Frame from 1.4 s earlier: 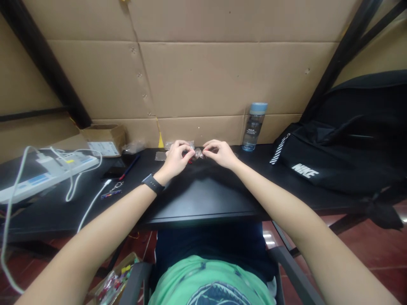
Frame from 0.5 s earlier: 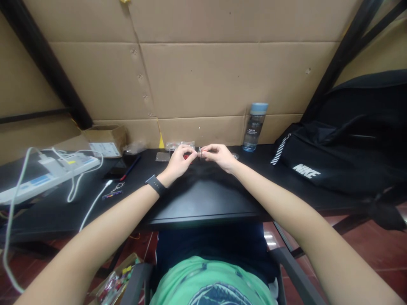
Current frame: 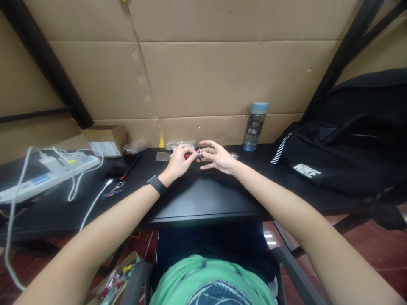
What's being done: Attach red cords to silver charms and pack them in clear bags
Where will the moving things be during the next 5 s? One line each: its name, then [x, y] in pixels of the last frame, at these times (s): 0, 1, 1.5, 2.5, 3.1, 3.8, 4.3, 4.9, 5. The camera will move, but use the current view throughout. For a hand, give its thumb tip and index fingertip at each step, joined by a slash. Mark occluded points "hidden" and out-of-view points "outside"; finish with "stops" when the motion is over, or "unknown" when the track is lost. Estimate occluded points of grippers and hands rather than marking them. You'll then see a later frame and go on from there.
silver charm with red cord: [200, 154] [202, 157] [206, 156] [211, 181] [207, 188] [206, 192] stops
small clear plastic bag: [163, 156] [165, 155] [166, 154] [193, 185] [193, 184] [190, 182] stops
left hand: [196, 154]/[196, 156] [171, 152]/[174, 148] [170, 161]/[161, 140] [199, 219]/[205, 194] [199, 211]/[206, 194] [196, 207]/[201, 195] [195, 205]/[201, 193] stops
right hand: [202, 154]/[201, 146] [201, 163]/[200, 154] [204, 158]/[201, 151] [212, 188]/[207, 179] [208, 194]/[205, 186] [210, 199]/[207, 193] [207, 201]/[204, 193] [203, 202]/[204, 193] [203, 201]/[204, 193]

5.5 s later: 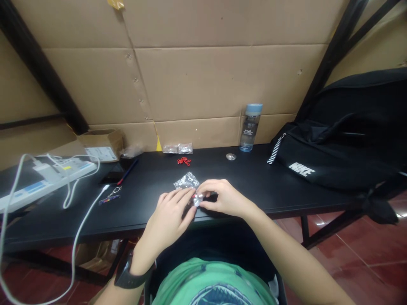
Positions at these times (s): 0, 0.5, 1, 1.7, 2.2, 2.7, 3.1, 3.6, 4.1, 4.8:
silver charm with red cord: [198, 200] [195, 201] [196, 198] [203, 196] [203, 194] [201, 194] [200, 194] [197, 200] [193, 198] [191, 195]
small clear plastic bag: [188, 184] [188, 185] [187, 186] [189, 190] [189, 189] [188, 189] [188, 189] [190, 196] stops
left hand: [194, 207]/[197, 192] [194, 206]/[196, 198] [195, 205]/[193, 194] [194, 207]/[199, 197] [195, 208]/[201, 196] [194, 207]/[202, 190] [193, 207]/[204, 192] [197, 210]/[199, 192] [196, 207]/[195, 188] [187, 198]/[185, 183]
right hand: [202, 204]/[197, 198] [202, 203]/[200, 199] [206, 195]/[202, 196] [210, 203]/[206, 193] [207, 198]/[205, 191] [205, 196]/[198, 192] [205, 199]/[205, 193] [205, 206]/[205, 198] [201, 200]/[202, 195] [209, 198]/[203, 197]

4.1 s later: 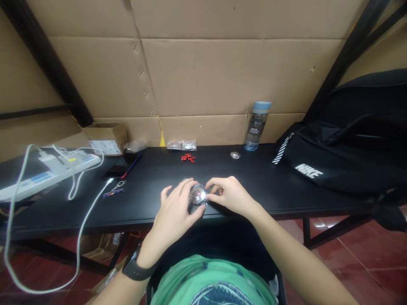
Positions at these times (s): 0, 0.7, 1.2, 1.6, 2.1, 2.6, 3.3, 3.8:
small clear plastic bag: [196, 196] [196, 195] [200, 197] [200, 194] [203, 192] [201, 189] [199, 190] [197, 190]
left hand: [200, 204]/[199, 186] [192, 195]/[190, 180] [188, 213]/[196, 204] [195, 201]/[197, 200] [195, 200]/[198, 198] [190, 193]/[191, 196] [187, 193]/[193, 189] [192, 196]/[194, 190]
right hand: [206, 197]/[207, 193] [214, 196]/[208, 195] [221, 193]/[204, 198] [210, 190]/[209, 193] [212, 185]/[210, 188] [215, 184]/[212, 176] [209, 192]/[203, 184] [213, 191]/[200, 191]

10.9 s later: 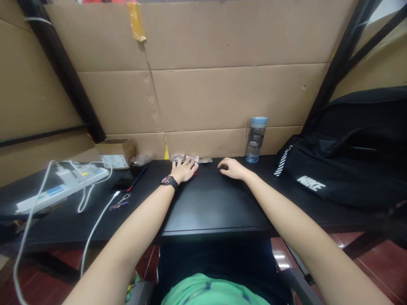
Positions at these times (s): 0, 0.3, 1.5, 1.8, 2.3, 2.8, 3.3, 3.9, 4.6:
round silver charm: hidden hidden [237, 171] [237, 171] [237, 170] [235, 167] [212, 174] [211, 171] [209, 168]
left hand: [198, 165]/[196, 160] [194, 163]/[195, 159] [197, 166]/[198, 169] [192, 162]/[195, 162] [189, 170]/[191, 167] [192, 176]/[194, 175] [195, 175]/[195, 177] [203, 171]/[203, 171] [207, 170]/[205, 170]
right hand: [221, 171]/[218, 169] [229, 166]/[226, 163] [237, 175]/[231, 169] [238, 175]/[233, 168] [242, 175]/[235, 168] [235, 173]/[231, 166] [213, 181]/[210, 172] [210, 179]/[209, 170] [209, 175]/[209, 165]

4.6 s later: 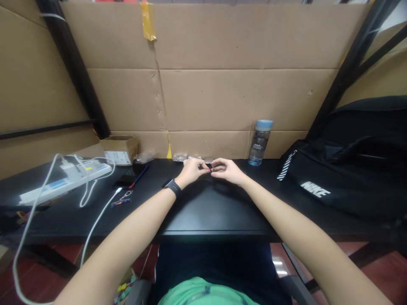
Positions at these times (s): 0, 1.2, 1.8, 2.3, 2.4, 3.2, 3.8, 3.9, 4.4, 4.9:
left hand: [210, 171]/[208, 171] [213, 167]/[214, 168] [213, 168]/[213, 169] [212, 168]/[213, 170] [212, 168]/[213, 170] [210, 170]/[211, 171] [210, 166]/[212, 170] [210, 163]/[212, 168] [214, 167]/[215, 165] [215, 174]/[214, 164]

